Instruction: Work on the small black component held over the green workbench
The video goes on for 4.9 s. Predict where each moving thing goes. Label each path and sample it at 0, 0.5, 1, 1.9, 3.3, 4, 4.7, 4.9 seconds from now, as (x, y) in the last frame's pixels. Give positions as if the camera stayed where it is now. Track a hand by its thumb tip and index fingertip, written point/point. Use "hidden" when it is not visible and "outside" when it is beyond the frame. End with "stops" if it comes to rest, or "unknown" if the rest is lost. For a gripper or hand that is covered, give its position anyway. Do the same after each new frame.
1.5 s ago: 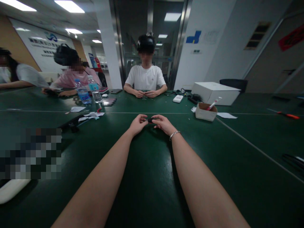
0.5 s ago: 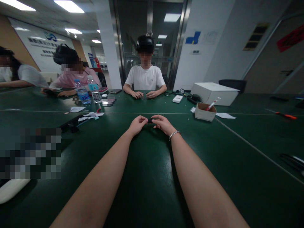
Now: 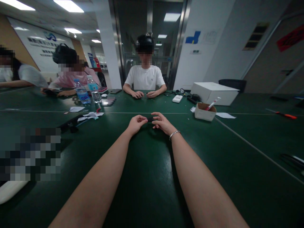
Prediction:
left hand: (149, 121)/(146, 120) (149, 121)/(146, 120) (149, 120)/(146, 120) (149, 119)/(145, 120) (144, 115)/(146, 121) (148, 120)/(147, 120) stops

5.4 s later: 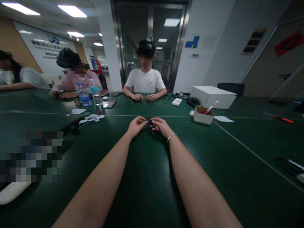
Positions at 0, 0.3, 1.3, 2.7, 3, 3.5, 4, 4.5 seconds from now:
left hand: (147, 123)/(146, 121) (148, 124)/(146, 122) (145, 121)/(144, 127) (147, 125)/(147, 123) (147, 124)/(146, 123) (146, 122)/(145, 127) (145, 120)/(143, 129) (144, 121)/(144, 129)

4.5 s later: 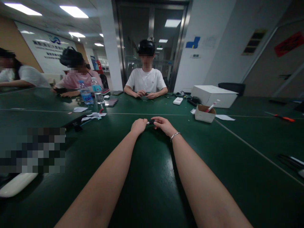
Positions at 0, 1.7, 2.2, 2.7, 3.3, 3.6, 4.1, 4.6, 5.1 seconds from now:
left hand: (146, 119)/(146, 127) (145, 117)/(145, 125) (144, 116)/(145, 124) (149, 118)/(148, 122) (147, 119)/(147, 120) stops

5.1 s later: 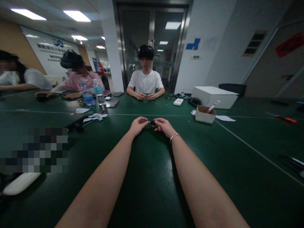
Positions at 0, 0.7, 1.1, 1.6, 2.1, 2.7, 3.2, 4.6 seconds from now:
left hand: (149, 122)/(147, 121) (148, 120)/(148, 121) (148, 121)/(148, 122) (148, 121)/(148, 121) (147, 123)/(147, 121) (147, 122)/(148, 122) (145, 122)/(147, 122) (143, 121)/(145, 121)

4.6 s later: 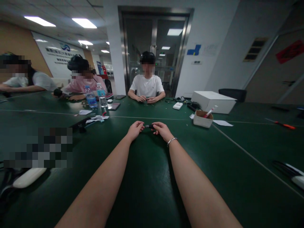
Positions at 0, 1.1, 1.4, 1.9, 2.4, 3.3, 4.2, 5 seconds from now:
small black USB drive with silver plug: (150, 126) (149, 127) (148, 127) (149, 126) (149, 123) (152, 126) (152, 126) (156, 124)
left hand: (142, 124)/(144, 124) (143, 124)/(144, 125) (141, 131)/(141, 130) (116, 144)/(116, 143) (123, 135)/(123, 135) stops
right hand: (153, 126)/(152, 124) (151, 126)/(151, 125) (151, 126)/(150, 125) (152, 124)/(151, 123) (152, 123)/(151, 122) (154, 124)/(153, 123) (154, 125)/(153, 124) (159, 124)/(157, 122)

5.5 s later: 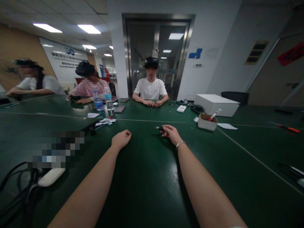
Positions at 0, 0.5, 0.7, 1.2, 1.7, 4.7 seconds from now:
small black USB drive with silver plug: (161, 128) (154, 127) (153, 128) (153, 131) (154, 132) (161, 136)
left hand: (130, 135)/(130, 136) (138, 131)/(137, 134) (144, 123)/(145, 128) (144, 125)/(145, 126) (149, 131)/(149, 128) unknown
right hand: (163, 127)/(162, 126) (157, 126)/(156, 124) (155, 128)/(154, 126) (155, 131)/(154, 128) (155, 131)/(155, 130) (165, 135)/(164, 134)

